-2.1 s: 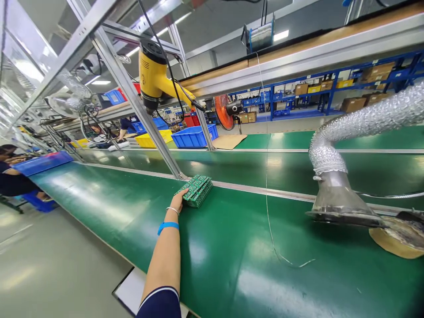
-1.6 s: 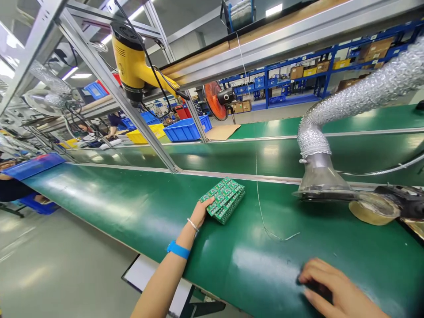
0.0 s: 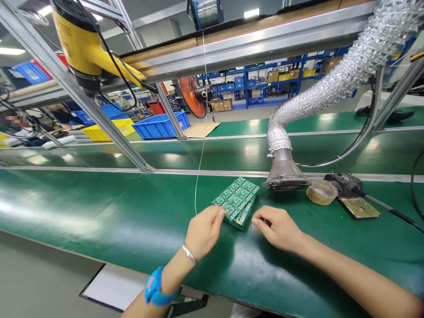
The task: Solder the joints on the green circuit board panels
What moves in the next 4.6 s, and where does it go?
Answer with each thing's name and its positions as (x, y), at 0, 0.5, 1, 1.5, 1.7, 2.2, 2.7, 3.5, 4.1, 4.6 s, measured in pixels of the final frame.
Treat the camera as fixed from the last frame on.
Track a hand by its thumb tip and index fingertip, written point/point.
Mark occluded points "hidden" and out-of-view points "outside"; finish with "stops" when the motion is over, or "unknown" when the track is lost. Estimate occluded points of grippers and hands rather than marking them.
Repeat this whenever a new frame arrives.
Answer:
stack of green circuit board panels: (237, 201) (237, 193) (238, 191) (233, 189) stops
single green circuit board panel: hidden hidden (240, 181) (256, 242) (289, 242) (291, 223) (291, 219) (294, 219) stops
solder wire: (201, 155) (203, 145) (229, 147) (223, 144) (231, 139) (224, 138) (225, 147) (237, 147) (233, 145) (236, 147)
soldering iron: (378, 201) (378, 201) (378, 201) (378, 201) (389, 204) outside (408, 214) (325, 244) (335, 256) (326, 253)
left hand: (222, 213)/(225, 214) (226, 189)/(226, 193) (242, 193)/(231, 176) (233, 263)/(243, 218) (273, 260)/(278, 223) (275, 230)/(275, 215) (277, 226)/(275, 213) (283, 238)/(282, 244) (254, 232)/(250, 240) (252, 239)/(247, 248)

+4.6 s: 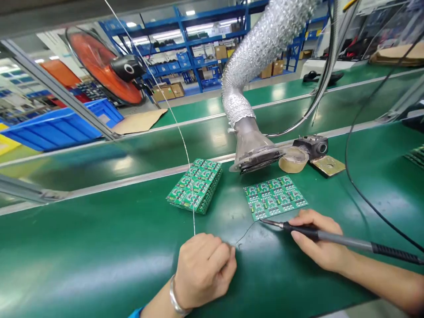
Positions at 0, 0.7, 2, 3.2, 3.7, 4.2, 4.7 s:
soldering iron: (325, 235) (316, 232) (320, 229) (326, 225) (323, 226) (337, 217) (337, 217)
left hand: (231, 247)/(228, 263) (235, 242)/(231, 258) (244, 239)/(239, 255) (247, 239)/(246, 245) (249, 236)/(248, 244) (255, 240)/(257, 236) (260, 236)/(254, 250)
right hand: (296, 229)/(294, 226) (289, 228)/(288, 227) (292, 225)/(292, 225) (299, 223)/(298, 222) (297, 223)/(295, 224) (307, 215)/(306, 214) (308, 216)/(308, 215)

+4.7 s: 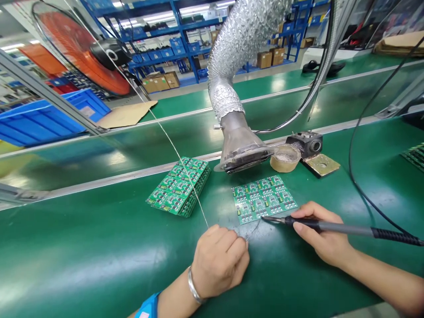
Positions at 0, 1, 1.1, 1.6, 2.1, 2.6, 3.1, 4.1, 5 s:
solder wire: (158, 122) (162, 128) (163, 129) (160, 126) (157, 127) (166, 118) (159, 157) (160, 137) (170, 133)
soldering iron: (326, 226) (326, 223) (325, 223) (333, 224) (329, 225) (335, 228) (314, 250) (336, 229) (338, 228)
left hand: (244, 242)/(236, 258) (250, 238)/(243, 250) (250, 237)/(243, 249) (252, 233)/(250, 238) (254, 231)/(255, 231) (246, 229)/(249, 229) (248, 245)/(252, 242) (246, 252)/(245, 263) (252, 246)/(251, 255)
right hand: (296, 221)/(297, 220) (298, 218)/(297, 218) (296, 219)/(296, 218) (303, 218)/(303, 218) (301, 219)/(300, 219) (304, 220)/(301, 212) (287, 234)/(281, 238) (305, 223)/(302, 220) (308, 222)/(306, 220)

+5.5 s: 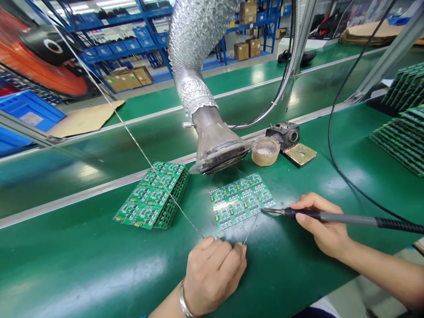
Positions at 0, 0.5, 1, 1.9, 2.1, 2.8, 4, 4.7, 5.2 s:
solder wire: (129, 133) (133, 128) (153, 117) (158, 125) (158, 127) (162, 131) (119, 131) (115, 144) (111, 146)
soldering iron: (325, 216) (323, 217) (340, 203) (333, 210) (337, 210) (342, 209) (329, 194) (281, 200) (277, 202)
left hand: (241, 246)/(241, 257) (245, 241)/(242, 250) (265, 243)/(259, 257) (258, 230)/(255, 242) (261, 230)/(257, 240) (264, 226)/(259, 237) (220, 225)/(221, 227) (202, 226)/(204, 230) (203, 224)/(205, 227)
right hand: (296, 213)/(294, 212) (295, 213)/(293, 213) (313, 202)/(308, 200) (304, 207)/(302, 206) (309, 206)/(307, 206) (314, 205)/(311, 204) (302, 193)/(301, 186) (258, 201)/(256, 198) (255, 203)/(252, 198)

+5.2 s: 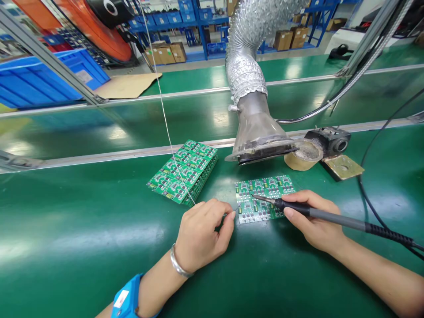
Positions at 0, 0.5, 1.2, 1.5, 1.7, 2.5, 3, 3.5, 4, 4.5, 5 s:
solder wire: (164, 115) (161, 108) (164, 121) (163, 121) (164, 120) (169, 120) (171, 121) (176, 119) (180, 119) (145, 133) (182, 115)
soldering iron: (315, 213) (301, 215) (296, 222) (298, 221) (302, 217) (301, 218) (305, 216) (303, 218) (293, 244) (319, 226) (319, 210)
left hand: (231, 213)/(231, 217) (225, 210)/(226, 215) (228, 210)/(227, 216) (230, 210)/(229, 214) (231, 210)/(232, 215) (236, 211)/(235, 215) (238, 212)/(237, 214) (242, 210)/(242, 210) (249, 238)/(253, 239) (239, 233)/(238, 237) (228, 220)/(225, 233)
right hand: (286, 207)/(284, 201) (271, 210)/(269, 205) (268, 213)/(269, 209) (271, 211)/(271, 208) (276, 209)/(276, 206) (273, 209)/(274, 207) (277, 206)/(278, 206) (276, 208)/(276, 207) (273, 234)/(262, 227) (296, 213)/(288, 211) (294, 204)/(293, 201)

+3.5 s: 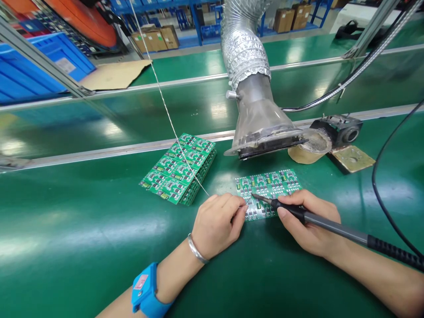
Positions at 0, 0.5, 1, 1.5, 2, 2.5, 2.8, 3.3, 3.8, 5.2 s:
solder wire: (166, 109) (169, 108) (127, 126) (171, 103) (169, 104) (170, 105) (172, 104) (173, 102) (177, 102) (193, 90)
soldering iron: (311, 217) (301, 245) (329, 225) (328, 207) (324, 211) (329, 211) (329, 210) (328, 210) (335, 209) (344, 205)
left hand: (244, 208)/(243, 208) (253, 239)/(257, 241) (242, 234)/(241, 240) (230, 221)/(227, 235) (232, 219)/(228, 234) (238, 218)/(233, 230) (240, 216)/(234, 228) (241, 215)/(235, 228) (246, 214)/(241, 226) (263, 209)/(254, 227)
right hand: (281, 206)/(281, 205) (279, 234)/(267, 227) (303, 211)/(294, 209) (300, 201)/(298, 198) (295, 205)/(293, 201) (299, 203)/(300, 200) (300, 205)/(300, 201) (299, 203)/(299, 201) (305, 202)/(304, 199) (312, 198)/(313, 196)

